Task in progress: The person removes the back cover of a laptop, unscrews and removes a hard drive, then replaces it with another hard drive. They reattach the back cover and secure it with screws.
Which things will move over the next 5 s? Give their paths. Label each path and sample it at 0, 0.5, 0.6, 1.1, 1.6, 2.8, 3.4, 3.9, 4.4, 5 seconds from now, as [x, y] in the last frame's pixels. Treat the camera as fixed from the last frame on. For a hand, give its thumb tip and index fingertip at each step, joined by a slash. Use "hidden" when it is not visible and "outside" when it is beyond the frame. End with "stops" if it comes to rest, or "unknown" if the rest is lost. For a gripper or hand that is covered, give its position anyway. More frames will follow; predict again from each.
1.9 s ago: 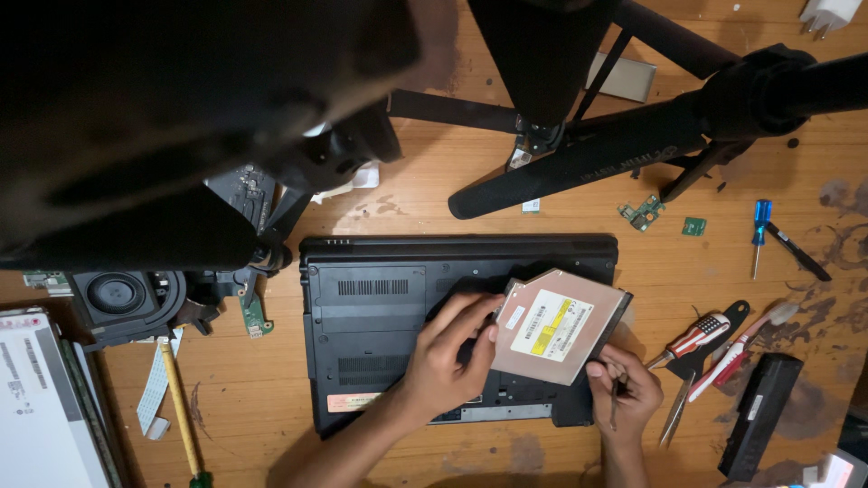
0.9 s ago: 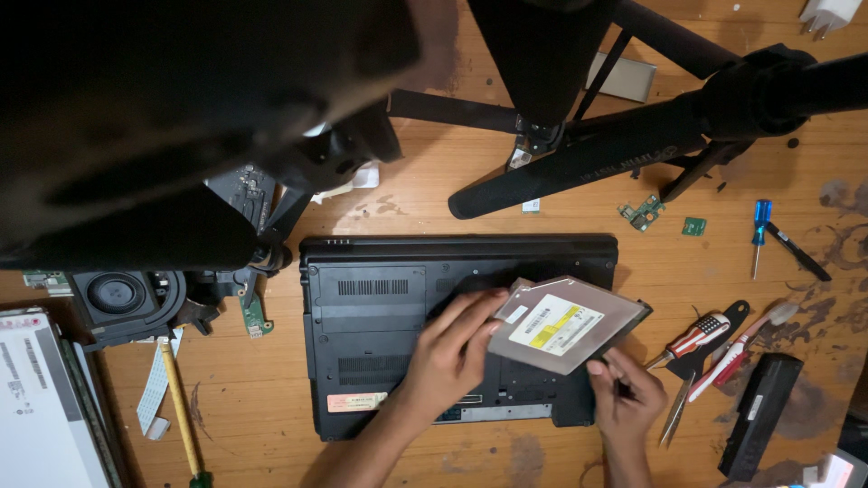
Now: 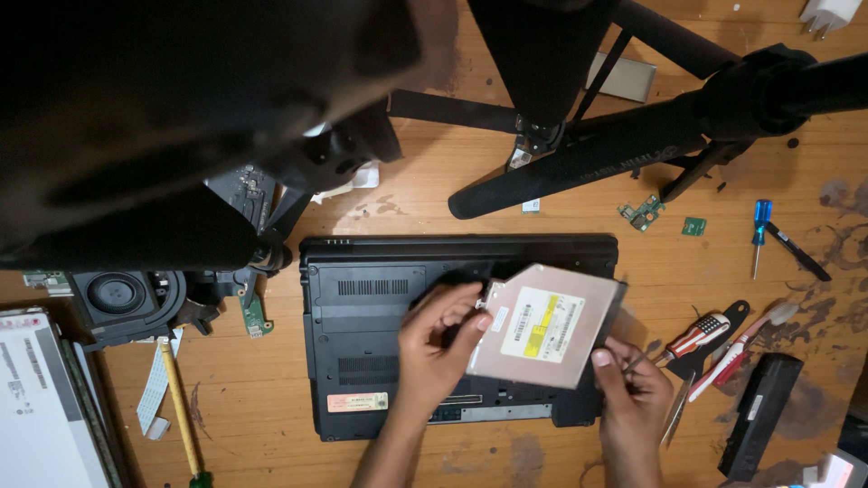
laptop optical drive: [545, 325] [545, 323] [538, 323] [537, 323] [539, 323] [539, 327] [538, 323] [529, 366] [537, 364] [534, 360]
thin metal pry tool: [635, 361] [638, 343] [636, 341] [629, 348] hidden hidden hidden hidden hidden hidden
left hand: [486, 320]/[479, 285] [487, 320]/[481, 284] [487, 320]/[479, 284] [486, 318]/[482, 285] [491, 327]/[493, 290] [492, 333]/[491, 294] [473, 324]/[473, 290] [463, 349]/[472, 353] [479, 366]/[482, 369] [474, 341]/[481, 323]
right hand: [601, 355]/[600, 345] [600, 351]/[598, 334] [598, 349]/[595, 332] [594, 347]/[590, 332] [643, 353]/[646, 338] [648, 399]/[638, 369] [587, 324]/[610, 298] [573, 379]/[588, 375] [589, 388]/[598, 386] [672, 367]/[677, 355]

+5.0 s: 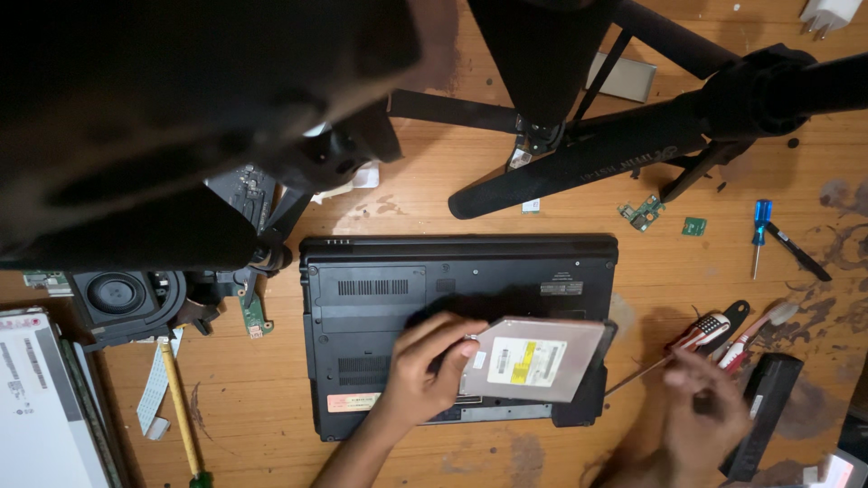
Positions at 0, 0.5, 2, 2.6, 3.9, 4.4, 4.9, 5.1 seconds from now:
laptop optical drive: [534, 359] [542, 363] [527, 351] [595, 348] [662, 318] [655, 312] stops
left hand: [475, 341]/[481, 322] [480, 351]/[486, 330] [485, 364]/[490, 336] [483, 377]/[493, 319] [480, 382]/[495, 334] [483, 383]/[498, 333] stops
right hand: [673, 367]/[678, 355] [600, 389]/[627, 341] [659, 377]/[649, 350] [649, 357]/[673, 325] [697, 326]/[714, 296] [672, 311]/[705, 292] [681, 321]/[711, 297] [674, 327]/[708, 303]

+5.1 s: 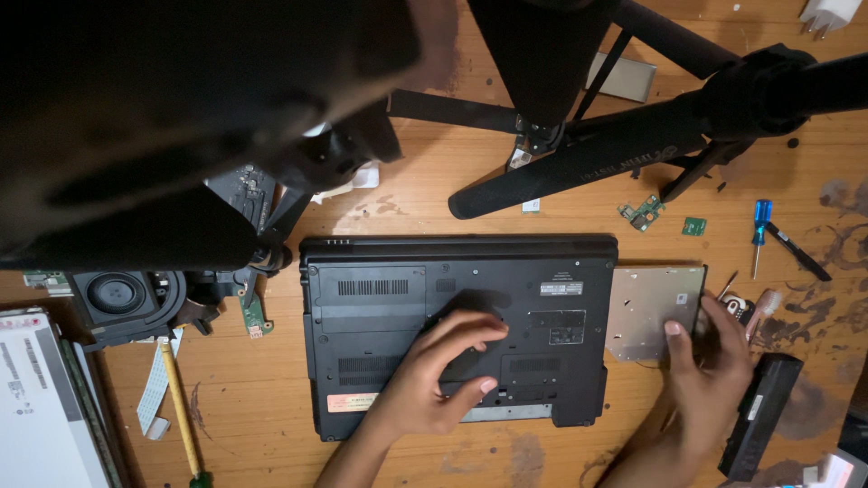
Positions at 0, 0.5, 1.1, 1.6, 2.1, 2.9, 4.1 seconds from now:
flag-pattern screwdriver: [736, 308] [749, 330] [847, 422] [571, 461] [541, 383] [516, 386] [444, 360]
left hand: [489, 381]/[503, 335] [466, 385]/[475, 350] [329, 356]/[337, 356] [349, 354]/[353, 351] [352, 354]/[358, 347] [354, 352]/[361, 345] [432, 283]/[412, 295]
right hand: [674, 328]/[708, 303] [722, 345]/[759, 338] [751, 358]/[776, 342] [541, 430]/[499, 405] [497, 352]/[467, 322] [432, 342]/[434, 324] [438, 294]/[421, 293]

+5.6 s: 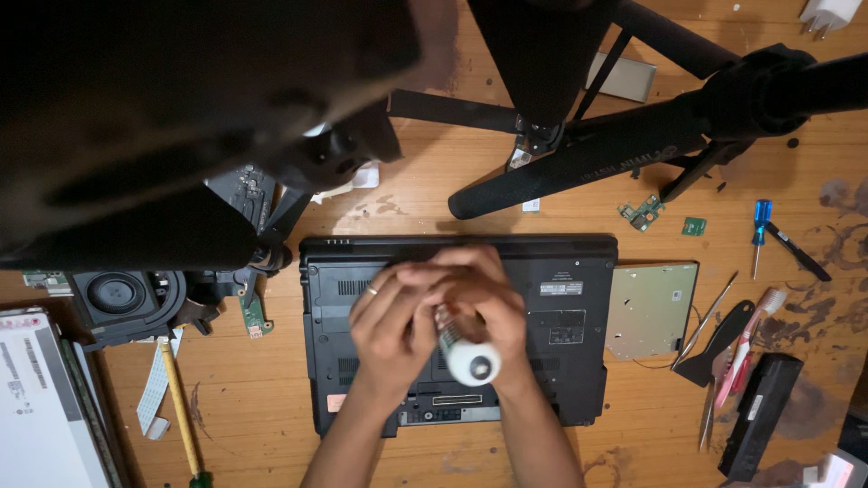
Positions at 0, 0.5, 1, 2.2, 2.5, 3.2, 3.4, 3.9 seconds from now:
flag-pattern screwdriver: [462, 348] [507, 348] [476, 415] [470, 419] [440, 451] [466, 449] [452, 444] [420, 439]
left hand: [431, 286]/[430, 277] [426, 311]/[433, 295] [416, 349]/[425, 339] [422, 341]/[428, 332] [421, 351]/[423, 343] [433, 355]/[434, 345] [443, 377]/[421, 354] [427, 357]/[415, 337]
right hand: [417, 314]/[425, 298] [448, 321]/[440, 323] [431, 381]/[440, 366] [436, 425]/[460, 371] [410, 446]/[446, 413] [439, 428]/[434, 397] [415, 423]/[420, 390] [417, 377]/[412, 378]

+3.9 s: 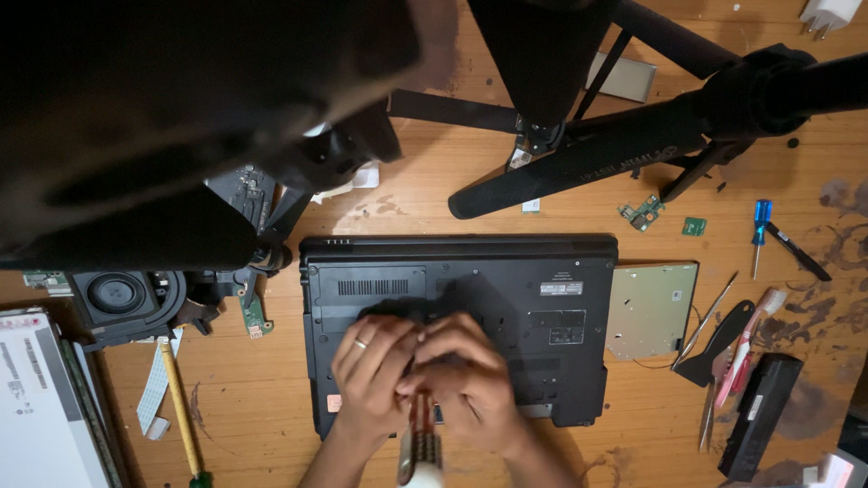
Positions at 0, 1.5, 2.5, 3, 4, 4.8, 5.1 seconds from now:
flag-pattern screwdriver: [420, 442] [420, 448] [435, 450] [431, 441] [475, 416] [658, 378] [726, 347]
left hand: [428, 359]/[416, 339] [427, 358]/[409, 345] [432, 363]/[412, 342] [430, 357]/[415, 341] [421, 352]/[414, 337] [332, 319]/[334, 310] [386, 310]/[385, 301]
right hand: [417, 380]/[413, 380] [411, 384]/[414, 388] [413, 394]/[419, 382] [429, 373]/[432, 365] [437, 374]/[446, 359] [652, 406]/[674, 392] [690, 377]/[701, 375]

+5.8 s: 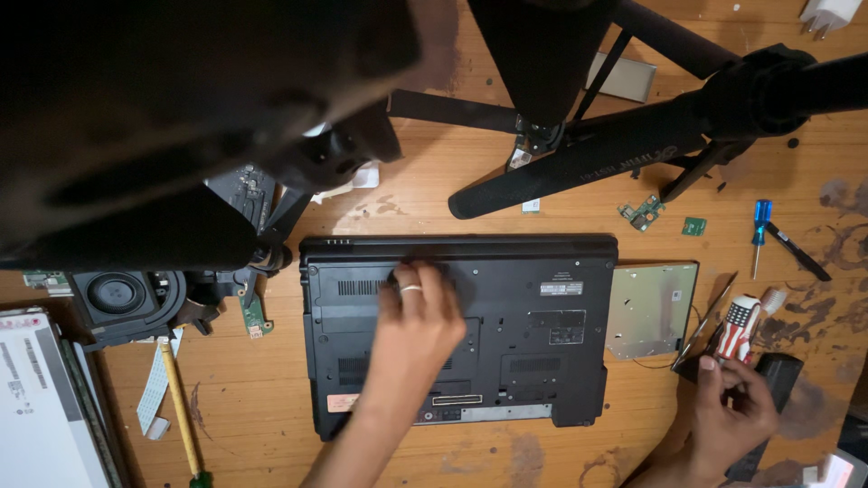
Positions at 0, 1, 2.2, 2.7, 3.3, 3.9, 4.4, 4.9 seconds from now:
flag-pattern screwdriver: [735, 333] [730, 325] [702, 312] stops
black hard drive bay cover: [364, 297] [353, 297] [260, 390] stops
left hand: [419, 288]/[423, 278] [416, 292]/[425, 259] [269, 441]/[258, 429] [400, 311]/[304, 271] [398, 309]/[294, 276] [362, 300]/[295, 268] [358, 303]/[299, 271] [354, 300]/[300, 269]
right hand: [709, 364]/[720, 362] [705, 361]/[712, 358] [685, 351]/[694, 347] [703, 362]/[711, 358] [465, 346]/[471, 347] [391, 301]/[420, 288] [385, 295]/[410, 299] [376, 292]/[391, 305]

